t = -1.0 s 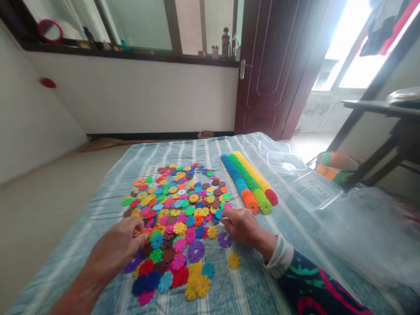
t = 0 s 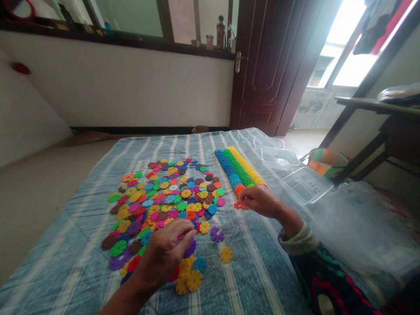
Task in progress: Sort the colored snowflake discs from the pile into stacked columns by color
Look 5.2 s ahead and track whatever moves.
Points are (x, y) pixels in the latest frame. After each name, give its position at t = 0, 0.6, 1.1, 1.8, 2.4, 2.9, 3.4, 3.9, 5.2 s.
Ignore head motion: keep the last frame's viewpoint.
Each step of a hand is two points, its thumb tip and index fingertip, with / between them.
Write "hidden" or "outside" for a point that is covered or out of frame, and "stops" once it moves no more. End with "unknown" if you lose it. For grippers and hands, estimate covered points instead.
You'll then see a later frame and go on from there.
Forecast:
purple snowflake disc: (217, 234) (217, 234) (217, 234) (219, 237) (269, 195) stops
left hand: (195, 232)/(195, 237) (183, 233)/(183, 237) (187, 243)/(190, 239) (187, 246)/(186, 242) (187, 248)/(191, 238) (186, 249)/(183, 248) (190, 248)/(184, 254) (195, 245)/(185, 253) (198, 244)/(198, 245)
right hand: (243, 203)/(242, 209) (250, 206)/(247, 203) (243, 213)/(244, 212) (217, 237)/(216, 233) (273, 191)/(271, 196) (271, 194)/(268, 193) (269, 197)/(267, 192) (265, 197)/(266, 196) (273, 196)/(273, 198)

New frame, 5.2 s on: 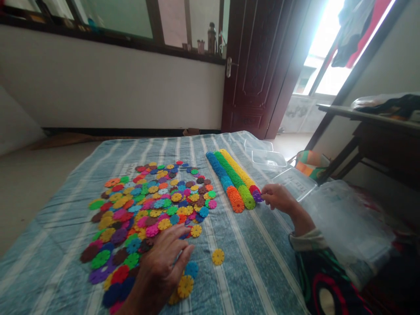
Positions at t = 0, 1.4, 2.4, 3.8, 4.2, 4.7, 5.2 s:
purple snowflake disc: (98, 276) hidden (97, 289) (261, 191) (259, 198) (258, 201) (257, 202)
left hand: (189, 249)/(189, 250) (125, 295)/(138, 265) (106, 283)/(94, 292) (187, 219)/(187, 222) (185, 235)/(187, 234) (160, 206)/(163, 209) (176, 203)/(175, 203)
right hand: (263, 197)/(263, 200) (258, 198)/(259, 199) (225, 238)/(225, 238) (263, 191)/(261, 194) (263, 198)/(260, 201) (260, 197)/(259, 194) (256, 195)/(254, 196)

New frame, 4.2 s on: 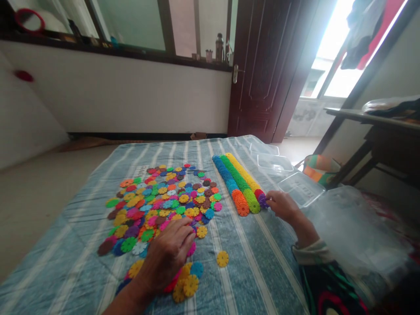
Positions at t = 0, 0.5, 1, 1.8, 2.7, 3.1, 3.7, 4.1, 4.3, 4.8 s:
purple snowflake disc: hidden hidden hidden (186, 203) (231, 216) (269, 198) (264, 205) stops
left hand: (191, 234)/(194, 234) (169, 206)/(172, 208) (183, 204)/(183, 204) (185, 204)/(181, 204) (212, 223)/(215, 227) (182, 205)/(184, 209) (172, 205)/(174, 204) (175, 210)/(177, 211) (178, 211)/(179, 211) (163, 220)/(165, 220)
right hand: (269, 201)/(265, 204) (265, 201)/(264, 197) (261, 198)/(259, 199) (243, 207)/(241, 211) (236, 213)/(236, 220) (273, 198)/(270, 202) (269, 205)/(267, 202) (266, 207)/(264, 201) stops

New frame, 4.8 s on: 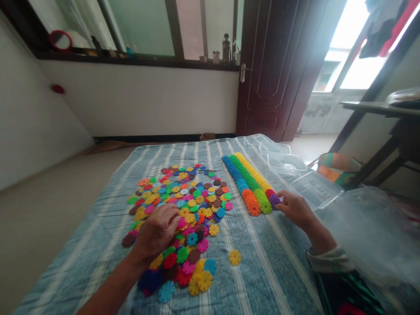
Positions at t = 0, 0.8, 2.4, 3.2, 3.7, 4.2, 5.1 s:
pile of multicolored snowflake discs: (182, 208) (182, 208) (163, 207) (166, 207) (170, 199) (174, 197) (179, 195)
left hand: (179, 215)/(181, 215) (135, 235)/(137, 225) (148, 235)/(155, 227) (151, 234)/(158, 225) (158, 235)/(162, 227) (163, 231)/(165, 228) (171, 224)/(173, 221)
right hand: (278, 205)/(276, 200) (211, 220)/(207, 209) (187, 234)/(186, 231) outside/(156, 303) (186, 244)/(191, 235) unknown

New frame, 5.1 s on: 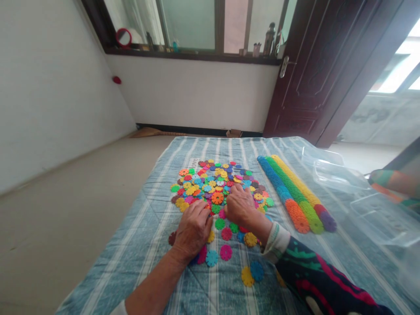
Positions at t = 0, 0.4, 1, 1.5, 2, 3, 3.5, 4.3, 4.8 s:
green snowflake disc: hidden (231, 200) (261, 209) (285, 203) (286, 199) hidden hidden hidden hidden
left hand: (211, 216)/(211, 212) (211, 215)/(212, 214) (257, 210)/(259, 212) (280, 203)/(282, 207) (280, 200)/(283, 203) (304, 192)/(300, 197) (290, 188)/(291, 194) (236, 193)/(236, 197) (201, 205)/(204, 208)
right hand: (226, 206)/(229, 207) (236, 199)/(234, 206) (270, 208)/(268, 207) (308, 221)/(301, 196) (308, 220)/(301, 197) (308, 219)/(303, 197) (308, 219)/(304, 199) (308, 217)/(302, 202) (311, 220)/(305, 204)

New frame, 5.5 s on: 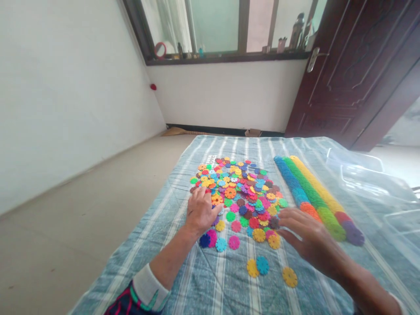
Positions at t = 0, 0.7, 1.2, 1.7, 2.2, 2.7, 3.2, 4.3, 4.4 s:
orange snowflake disc: hidden (207, 190) (251, 219) (265, 213) (316, 223) (316, 226) (313, 225) hidden hidden
left hand: (220, 204)/(213, 200) (210, 195)/(207, 195) (248, 221)/(242, 225) (249, 218)/(241, 224) (235, 204)/(230, 208) (231, 203)/(229, 203) (223, 190)/(223, 192) (260, 205)/(259, 213) (268, 212)/(268, 219)
right hand: (280, 230)/(276, 231) (266, 236)/(265, 244) (258, 226)/(254, 219) (274, 218)/(272, 219) (327, 222)/(321, 225) (326, 229)/(323, 228) (319, 229)/(323, 235) (284, 226)/(281, 222) (281, 225)/(278, 222)

